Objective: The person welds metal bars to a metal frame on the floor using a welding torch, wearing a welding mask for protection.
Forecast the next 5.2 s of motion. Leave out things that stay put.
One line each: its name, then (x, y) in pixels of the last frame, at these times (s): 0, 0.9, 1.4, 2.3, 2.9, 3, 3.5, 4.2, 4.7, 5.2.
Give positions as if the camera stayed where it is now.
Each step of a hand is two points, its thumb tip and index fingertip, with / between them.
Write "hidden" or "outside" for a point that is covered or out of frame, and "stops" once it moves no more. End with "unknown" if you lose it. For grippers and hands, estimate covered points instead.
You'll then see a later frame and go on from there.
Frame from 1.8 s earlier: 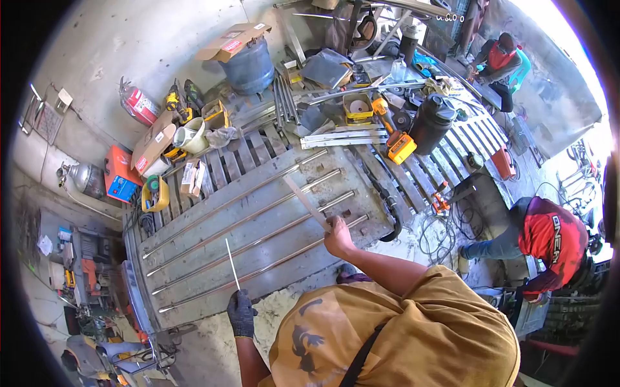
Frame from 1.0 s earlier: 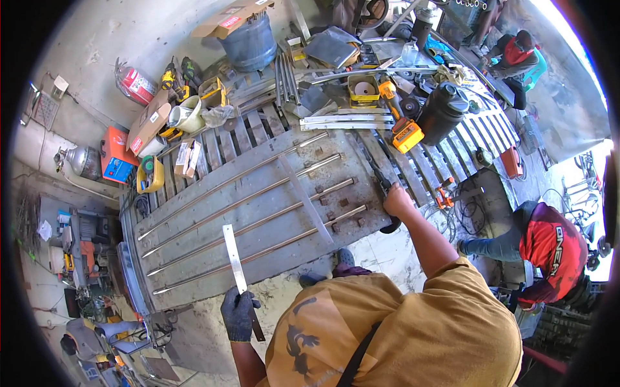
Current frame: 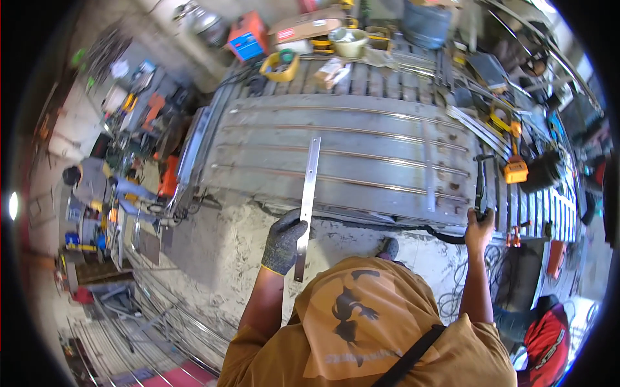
flat steel bar: (307, 208) (208, 209) (222, 165) (251, 150) (247, 147) (248, 147) (246, 148) (245, 143) (246, 144) (250, 148)
black welding torch: (480, 189) (351, 152) (347, 134) (308, 195) (300, 169) (300, 170) (293, 188) (274, 192) (266, 197) (254, 179)
left hand: (302, 224)/(307, 216) (208, 217)/(210, 211) (221, 161)/(221, 162) (250, 140)/(250, 143) (246, 155)/(243, 149) (246, 156)/(243, 150) (245, 159)/(243, 152) (242, 145)/(241, 136) (245, 151)/(243, 138) (253, 126)/(250, 126)
right hand: (471, 209)/(477, 212) (372, 175)/(380, 175) (373, 165)/(381, 167) (336, 244)/(345, 248) (332, 212)/(341, 216) (331, 211)/(340, 216) (321, 236)/(330, 240) (309, 236)/(319, 239) (299, 247)/(310, 245) (291, 230)/(302, 222)

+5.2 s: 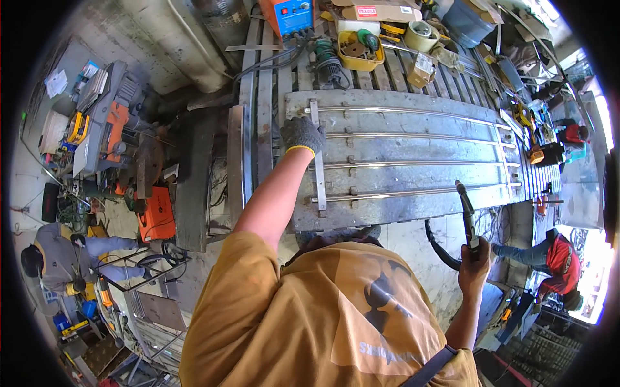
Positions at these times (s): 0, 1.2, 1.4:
left hand: (322, 129)/(308, 127) (316, 188)/(312, 129) (316, 184)/(312, 129)
right hand: (465, 249)/(475, 239) (463, 242)/(473, 231) (462, 238)/(471, 223)

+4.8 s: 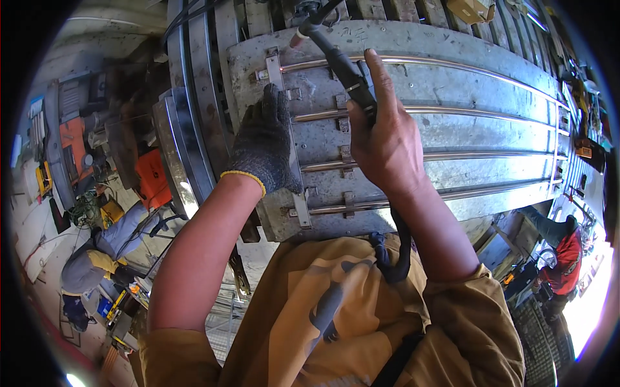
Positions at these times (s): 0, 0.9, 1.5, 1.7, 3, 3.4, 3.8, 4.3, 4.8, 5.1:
black welding torch: (346, 72) (327, 82) (325, 85) (338, 59) (323, 79) (323, 80) (309, 48) (266, 64) (264, 67) (260, 70)
left hand: (294, 171)/(278, 91) (294, 176)/(278, 91) (289, 162)/(277, 91) (294, 163)/(275, 87) (293, 155)/(276, 93) (281, 144)/(279, 95) (291, 156)/(282, 87) (297, 114)/(286, 75) (292, 104)/(293, 83) (295, 104)/(300, 83)
right hand: (355, 106)/(372, 54) (346, 115)/(346, 69) (339, 121)/(349, 69) (353, 94)/(365, 36) (345, 115)/(339, 67) (348, 118)/(340, 65) (343, 73)/(311, 25) (310, 80)/(269, 45) (309, 81)/(266, 51) (303, 86)/(263, 61)

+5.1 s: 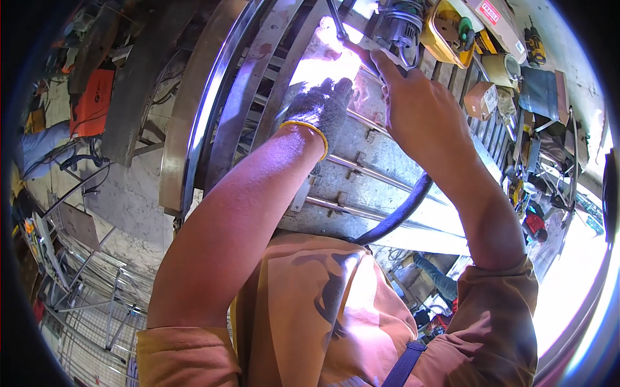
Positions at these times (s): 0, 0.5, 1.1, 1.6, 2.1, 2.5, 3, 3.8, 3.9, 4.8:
black welding torch: (369, 58) (371, 60) (422, 75) (431, 107) (433, 133) (427, 137) (390, 109) (377, 99) stops
left hand: (338, 97)/(343, 84) (336, 98)/(342, 86) (333, 102)/(342, 84) (313, 123)/(322, 106) (295, 140)/(311, 110) (285, 169)/(303, 113) (291, 145)/(311, 107) (303, 125)/(319, 105) (301, 126)/(322, 108) (310, 124)/(321, 109)
right hand: (393, 95)/(378, 55) (395, 97)/(379, 55) (427, 105)/(442, 59) (429, 140)/(460, 106) (426, 161)/(456, 135) (422, 163)/(445, 137) (380, 137)/(409, 110) (367, 135)/(394, 104) (368, 136)/(391, 104) (363, 138)/(392, 105)

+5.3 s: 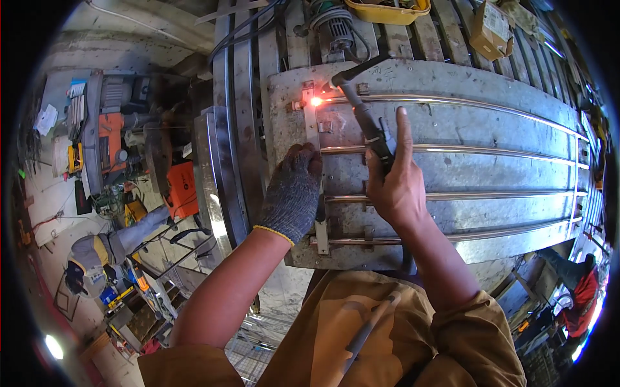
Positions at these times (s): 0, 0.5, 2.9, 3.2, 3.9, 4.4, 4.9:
black welding torch: (365, 119) (394, 170) (367, 265) (352, 271) (336, 254) stops
left hand: (307, 180)/(315, 155) (315, 199)/(313, 146) (320, 189)/(322, 148) (332, 195)/(282, 137) (344, 198)/(288, 143) (339, 185)/(294, 141) (335, 174)/(291, 139)
right hand: (373, 156)/(402, 111) (401, 206)/(426, 161) (371, 288)/(392, 265) (370, 300)/(367, 270) (361, 280)/(332, 249) (360, 282)/(334, 249) (367, 281)/(331, 251)

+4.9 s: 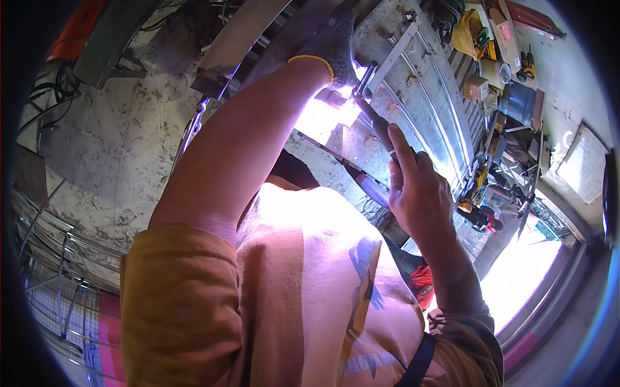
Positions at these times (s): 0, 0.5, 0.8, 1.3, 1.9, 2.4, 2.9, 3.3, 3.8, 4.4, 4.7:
black welding torch: (381, 127) (378, 128) (410, 125) (430, 109) (405, 84) (400, 82) (399, 80) (404, 84) (406, 118) (389, 116) (385, 118)
left hand: (350, 68)/(348, 16) (346, 71)/(347, 17) (358, 77)/(350, 15) (353, 72)/(324, 3) (348, 57)/outside (338, 51)/outside (321, 49)/(300, 19) (334, 51)/(300, 30) (366, 58)/(324, 10) (354, 56)/outside (356, 57)/outside
right hand: (393, 168)/(393, 125) (390, 169)/(393, 126) (413, 163)/(448, 122) (422, 133)/(447, 113) (393, 108)/(415, 91) (385, 109)/(411, 89) (379, 113)/(411, 87) (387, 109)/(419, 91) (397, 143)/(423, 120) (376, 145)/(405, 122) (370, 146)/(399, 124)

